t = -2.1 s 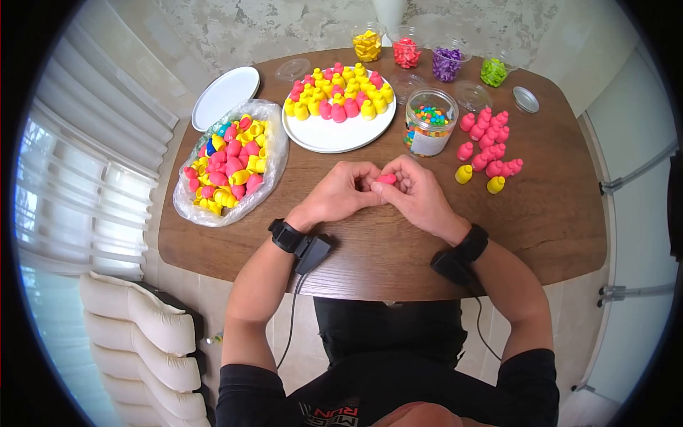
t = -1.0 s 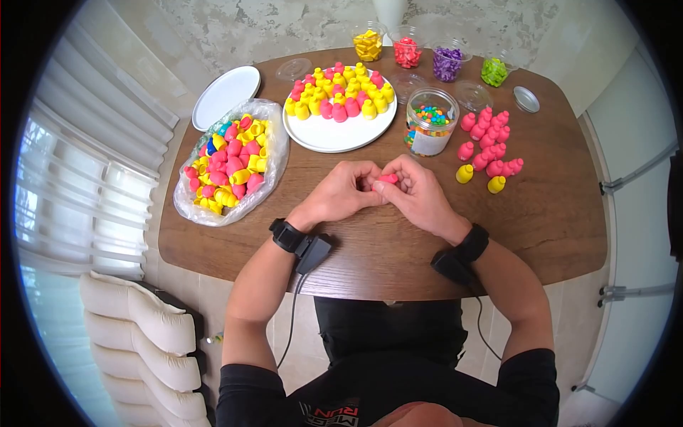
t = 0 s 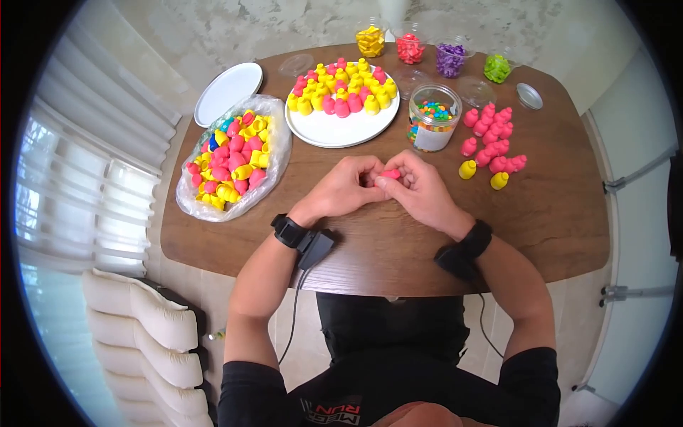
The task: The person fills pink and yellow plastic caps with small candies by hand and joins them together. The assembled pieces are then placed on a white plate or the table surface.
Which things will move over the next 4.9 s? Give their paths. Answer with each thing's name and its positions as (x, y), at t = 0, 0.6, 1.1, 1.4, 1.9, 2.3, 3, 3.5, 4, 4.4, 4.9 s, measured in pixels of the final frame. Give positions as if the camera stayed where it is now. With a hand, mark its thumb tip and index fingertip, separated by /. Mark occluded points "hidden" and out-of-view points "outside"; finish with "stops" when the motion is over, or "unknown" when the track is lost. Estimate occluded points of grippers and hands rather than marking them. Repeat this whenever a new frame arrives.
right hand: (380, 179)/(388, 176) (386, 175)/(389, 174) (395, 163)/(391, 163) (389, 170)/(388, 168) stops

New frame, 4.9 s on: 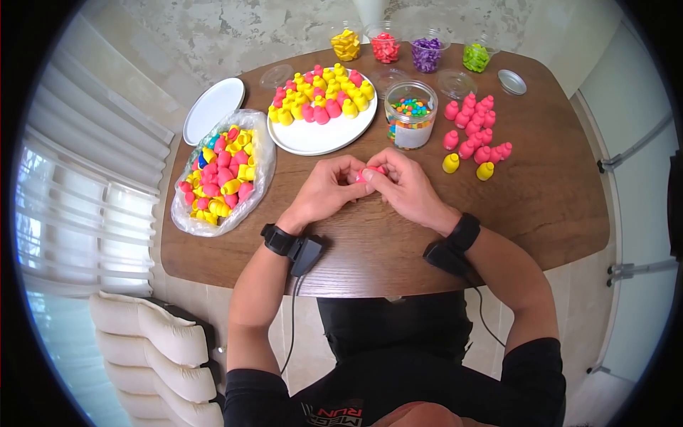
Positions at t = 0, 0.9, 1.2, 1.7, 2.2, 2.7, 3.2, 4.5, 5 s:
pink plastic capsule body: (361, 176) (362, 174) (358, 165) (344, 115) (351, 133) (357, 148) (362, 168) (363, 170) (366, 174)
small pink capsule cap: (379, 171) (383, 166) (387, 163) (386, 163) (387, 164) (388, 158) (374, 163) hidden hidden
left hand: (373, 183)/(369, 178) (371, 182)/(372, 171) (365, 174)/(364, 161) (356, 124)/(347, 114) (399, 95)/(404, 89) (365, 157)/(361, 145) (369, 177)/(367, 161) (370, 180)/(368, 167) (372, 184)/(370, 171)
right hand: (367, 173)/(370, 173) (371, 168)/(372, 169) (374, 164)/(376, 165) (371, 165)/(375, 166) (373, 165)/(377, 166) (376, 161)/(377, 159) (367, 170)/(369, 161) (373, 164)/(375, 165) (371, 163)/(380, 170)

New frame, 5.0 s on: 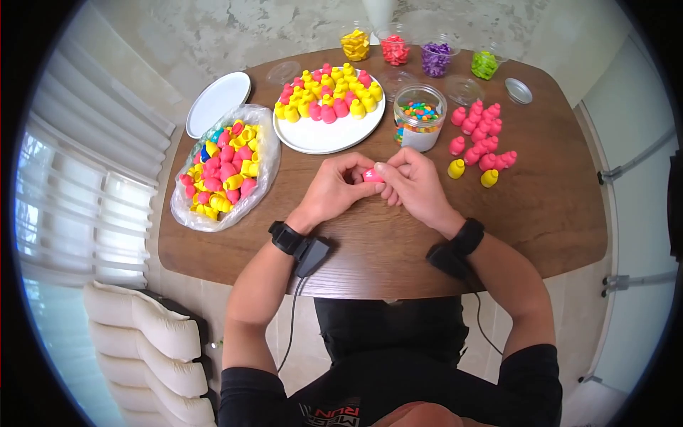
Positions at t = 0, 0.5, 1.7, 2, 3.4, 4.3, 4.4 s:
pink plastic capsule body: (372, 176) (373, 173) (364, 168) (374, 166) (430, 163) stops
pink plastic capsule body: (328, 114) (328, 114) (328, 114) (328, 114) (318, 123) (370, 175) (370, 176)
left hand: (378, 186)/(376, 173) (378, 184)/(377, 168) (366, 176)/(368, 164) (379, 171)/(379, 168) (340, 128)/(329, 124) (373, 187)/(370, 172) (375, 187)/(372, 175)
right hand: (379, 166)/(386, 173) (374, 171)/(381, 171) (365, 202)/(382, 204) (368, 207)/(382, 208) (370, 198)/(379, 200) (367, 176)/(373, 172) (370, 177)/(374, 172)

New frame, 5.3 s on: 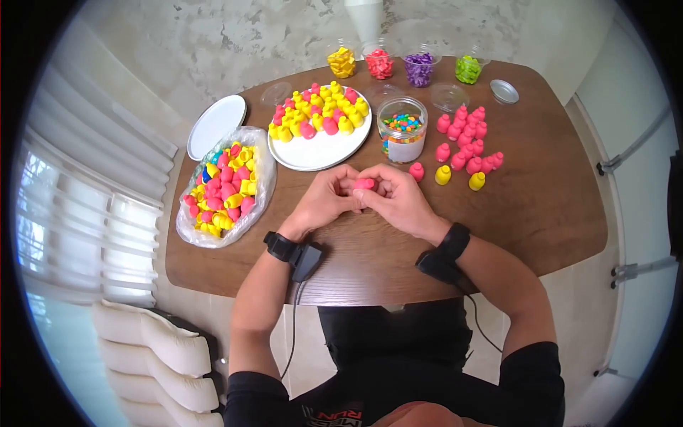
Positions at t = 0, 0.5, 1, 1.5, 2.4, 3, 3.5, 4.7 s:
pink plastic capsule body: (363, 185) (346, 177) (380, 109) (338, 156) (363, 183) (365, 183) (362, 181) (364, 188)
left hand: (368, 198)/(366, 184) (351, 182)/(352, 170) (392, 114)/(387, 97) (351, 128)/(352, 132) (357, 172)/(359, 179) (364, 182)/(363, 177) (369, 191)/(370, 175) (366, 196)/(365, 184)
right hand: (360, 191)/(358, 185) (363, 183)/(371, 177) (364, 195)/(371, 189) (365, 185)/(372, 186) (361, 186)/(365, 179) (371, 174)/(368, 177) (368, 176)/(370, 172) (368, 178)/(368, 184)

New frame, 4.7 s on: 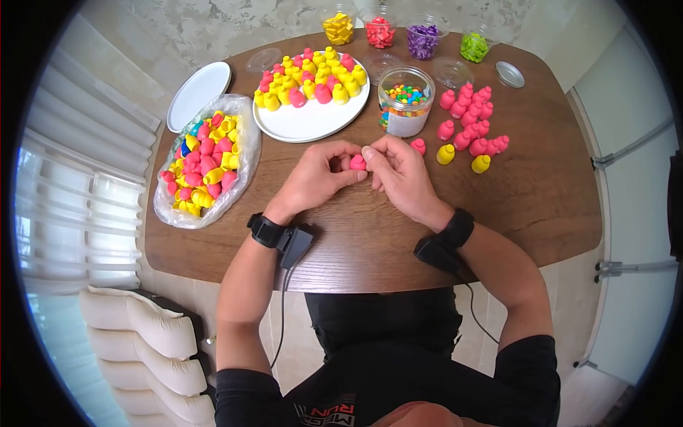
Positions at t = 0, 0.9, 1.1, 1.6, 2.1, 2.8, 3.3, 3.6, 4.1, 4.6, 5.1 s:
pink plastic capsule body: (357, 163) (370, 167) (381, 160) (409, 142) stops
pink plastic capsule: (297, 97) (297, 97) (297, 97) (297, 97) (297, 97) hidden hidden hidden hidden hidden (347, 161)
left hand: (362, 173)/(360, 159) (362, 175)/(367, 161) (360, 175)/(373, 157) (339, 139)/(345, 134) (320, 127)/(323, 123) (352, 60)/(348, 47) (363, 55)/(342, 51) (361, 65)/(344, 63) (349, 90)/(343, 81) (347, 107)/(339, 98) (348, 172)/(347, 158)
right hand: (365, 152)/(365, 159) (369, 154)/(370, 168) (357, 173)/(364, 180) (356, 164)/(360, 154) (364, 155)/(370, 141) (354, 176)/(361, 178) (356, 176)/(363, 178) (355, 175)/(363, 178) (354, 176)/(361, 178) (354, 175)/(359, 175) (356, 172)/(361, 168)

